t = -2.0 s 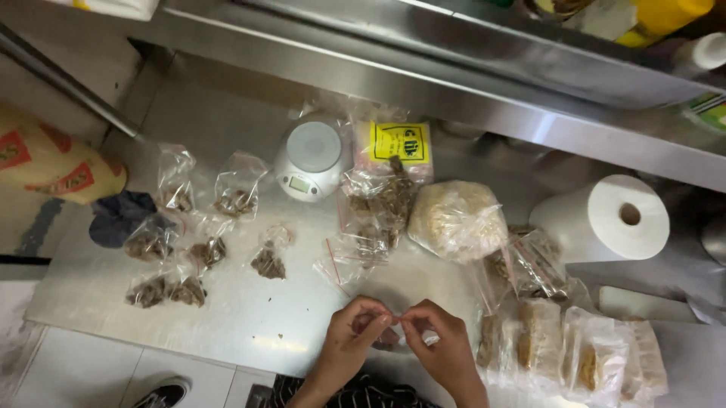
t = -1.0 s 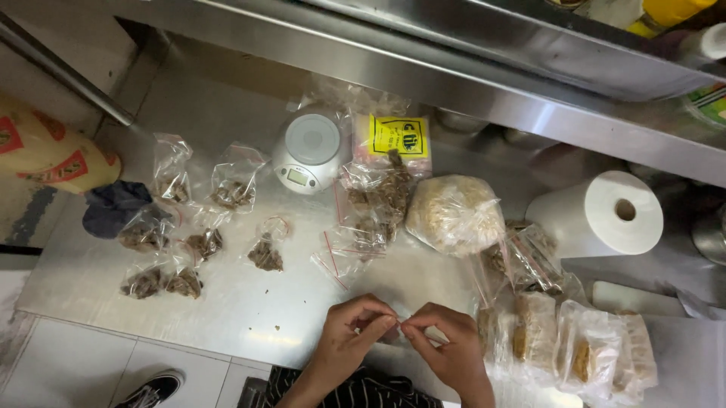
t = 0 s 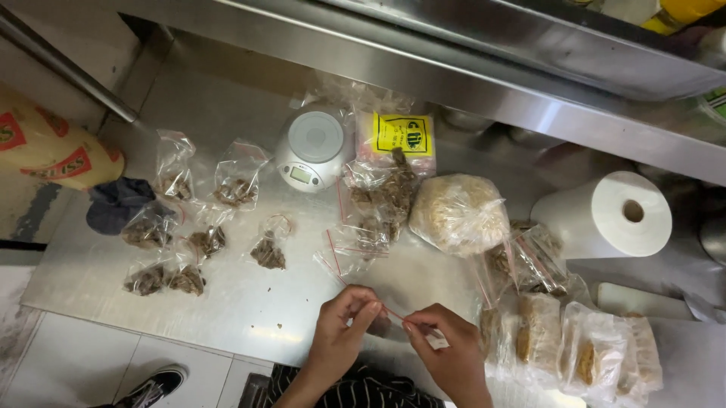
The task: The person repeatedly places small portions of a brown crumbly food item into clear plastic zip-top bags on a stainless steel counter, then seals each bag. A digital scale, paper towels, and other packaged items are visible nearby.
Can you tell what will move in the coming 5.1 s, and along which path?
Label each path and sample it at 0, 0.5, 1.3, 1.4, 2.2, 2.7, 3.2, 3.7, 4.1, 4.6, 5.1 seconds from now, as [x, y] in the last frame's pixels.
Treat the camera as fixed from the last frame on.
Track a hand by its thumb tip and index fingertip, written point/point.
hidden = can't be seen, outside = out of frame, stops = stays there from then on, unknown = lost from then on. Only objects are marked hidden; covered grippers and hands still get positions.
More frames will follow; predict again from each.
small zip bag of brown food: [391, 323] [394, 332] [445, 313] [429, 319] [380, 204] hidden hidden hidden hidden hidden hidden
small zip bag of brown food: [269, 247] [269, 247] [269, 247] [269, 247] [267, 250] [308, 271] [387, 328] [393, 341] [381, 320] [345, 330] [273, 316]
left hand: [375, 304]/[379, 309] [398, 334]/[397, 333] [372, 312]/[374, 287] [413, 345]/[410, 272] [262, 233]/[241, 223] [298, 283]/[297, 291] [378, 325]/[384, 329] [394, 341]/[392, 342] [367, 312]/[370, 300] [358, 329]/[355, 307] [274, 295]/[279, 296]
right hand: [407, 324]/[406, 322] [405, 331]/[405, 333] [451, 322]/[447, 321] [451, 319]/[449, 320] [371, 253]/[373, 225] [360, 324]/[356, 298] [394, 325]/[399, 324] [410, 323]/[399, 327] [403, 323]/[395, 311] [363, 333]/[366, 318] [356, 359]/[353, 343]

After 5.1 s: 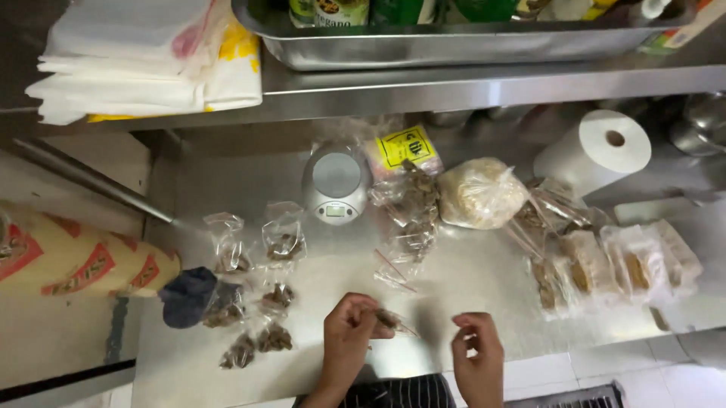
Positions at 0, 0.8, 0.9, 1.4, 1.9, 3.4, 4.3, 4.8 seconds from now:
small zip bag of brown food: [389, 321] [455, 316] [459, 315] [443, 307] [451, 308] [441, 310] [442, 312] [444, 317]
left hand: [372, 310]/[377, 309] [433, 306]/[433, 306] [437, 301]/[443, 307] [427, 294]/[438, 301] [438, 297]/[443, 302] [431, 301]/[431, 304] [438, 304]/[437, 307] [444, 309]/[443, 311]
right hand: [462, 337]/[455, 323] [476, 296]/[471, 308] [487, 295]/[482, 311] [470, 301]/[472, 308] [477, 310]/[477, 316] [459, 308]/[462, 311] [452, 312]/[457, 314] [448, 315]/[452, 316]

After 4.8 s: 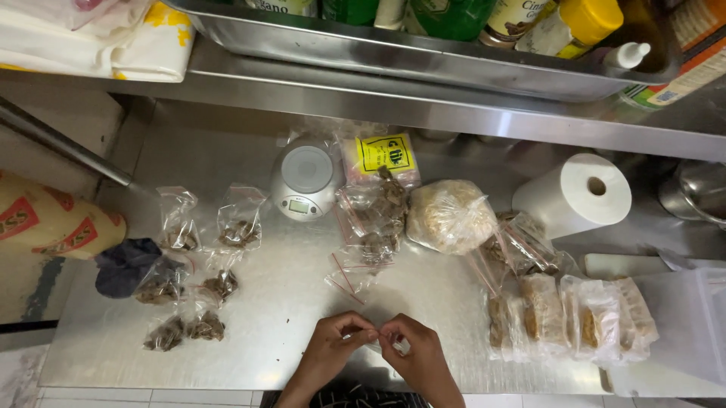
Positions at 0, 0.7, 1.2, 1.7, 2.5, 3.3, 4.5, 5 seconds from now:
small zip bag of brown food: [377, 340] [370, 327] [367, 224] [355, 214] stops
small zip bag of brown food: [239, 226] [239, 226] [239, 226] [243, 211] [344, 322] [367, 321] [361, 318] [361, 323]
left hand: [377, 333]/[376, 334] [360, 310]/[364, 317] [300, 221]/[307, 211] [252, 220]/[251, 217] [344, 293]/[350, 305] [358, 318]/[366, 309] [348, 299]/[357, 302] [351, 302]/[359, 306]
right hand: [381, 339]/[383, 342] [390, 330]/[392, 332] [384, 268]/[388, 261] [376, 316]/[375, 312] [376, 311]/[373, 313] [405, 318]/[401, 325] [403, 316]/[400, 322] [398, 315]/[397, 321]

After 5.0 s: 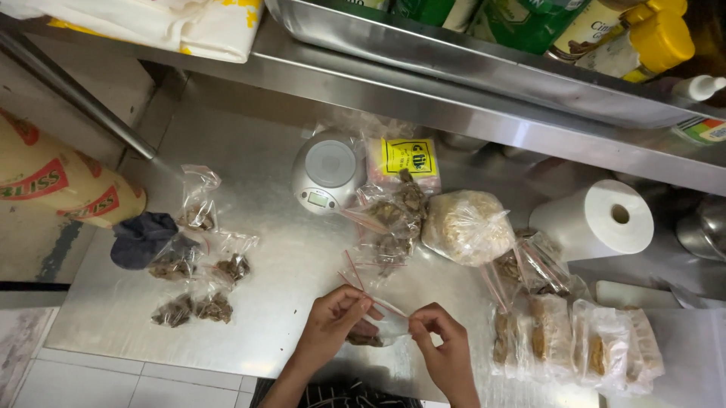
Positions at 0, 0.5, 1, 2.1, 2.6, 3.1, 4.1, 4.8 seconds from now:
small zip bag of brown food: [377, 324] [378, 332] [377, 337] [377, 337] [377, 331] [388, 338] [355, 295] [322, 280]
left hand: [368, 302]/[374, 306] [379, 314]/[381, 319] [378, 314]/[382, 318] [376, 314]/[376, 319] [379, 314]/[380, 318] [393, 325]/[393, 334] [361, 297]/[354, 273] [303, 284]/[318, 259]
right hand: [413, 320]/[411, 326] [409, 324]/[410, 338] [406, 325]/[404, 331] [399, 327]/[396, 331] [392, 322]/[392, 331] [395, 328]/[397, 334] [394, 288]/[392, 300] [392, 278]/[391, 274]

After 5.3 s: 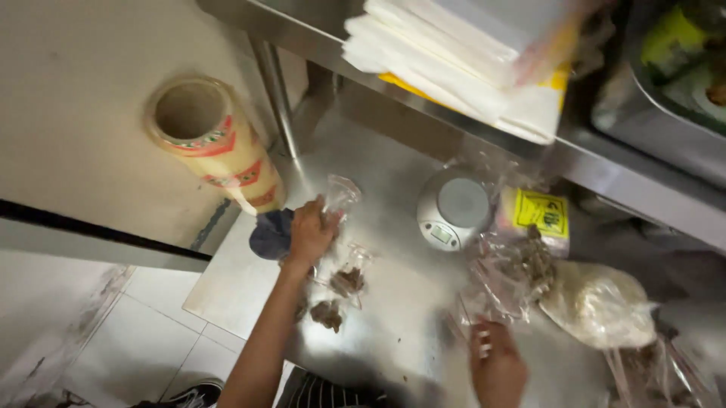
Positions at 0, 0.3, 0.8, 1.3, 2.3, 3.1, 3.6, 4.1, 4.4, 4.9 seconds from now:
small zip bag of brown food: [335, 204] [383, 250] [502, 403] outside outside outside outside outside stops
left hand: [338, 214]/[323, 197] [371, 253]/[379, 244] outside/[495, 398] outside/[511, 386] [535, 402]/outside [544, 384]/[541, 386] [558, 401]/[553, 387] outside outside [549, 404]/outside
right hand: [478, 331]/[479, 320] [440, 373]/[432, 357] [491, 406]/[493, 393] outside outside [578, 404]/[580, 407] outside [569, 406]/[569, 407] outside outside

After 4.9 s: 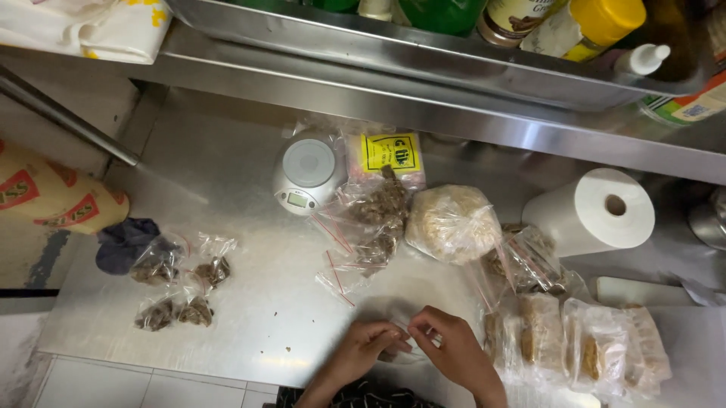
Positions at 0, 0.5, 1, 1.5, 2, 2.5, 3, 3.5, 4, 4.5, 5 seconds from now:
small zip bag of brown food: [398, 338] [401, 333] [397, 341] [367, 328] [320, 283] stops
small zip bag of brown food: [212, 265] [212, 265] [212, 265] [212, 265] [212, 265] [240, 269] [355, 332] [382, 315] stops
left hand: [396, 331]/[407, 341] [395, 327]/[399, 331] [398, 331]/[395, 341] [351, 309]/[352, 317] [260, 250]/[250, 231] [235, 266]/[247, 262] [352, 317]/[339, 320] [367, 317]/[376, 307] [376, 323]/[377, 326] [378, 321]/[377, 311] [364, 310]/[371, 308]
right hand: [412, 331]/[413, 337] [411, 334]/[410, 340] [399, 338]/[401, 347] [397, 346]/[395, 354] [397, 331]/[400, 338] [384, 339]/[383, 344] [369, 340]/[359, 319] [391, 319]/[395, 314] [402, 321]/[402, 325] [403, 325]/[390, 312] [389, 349]/[392, 308]

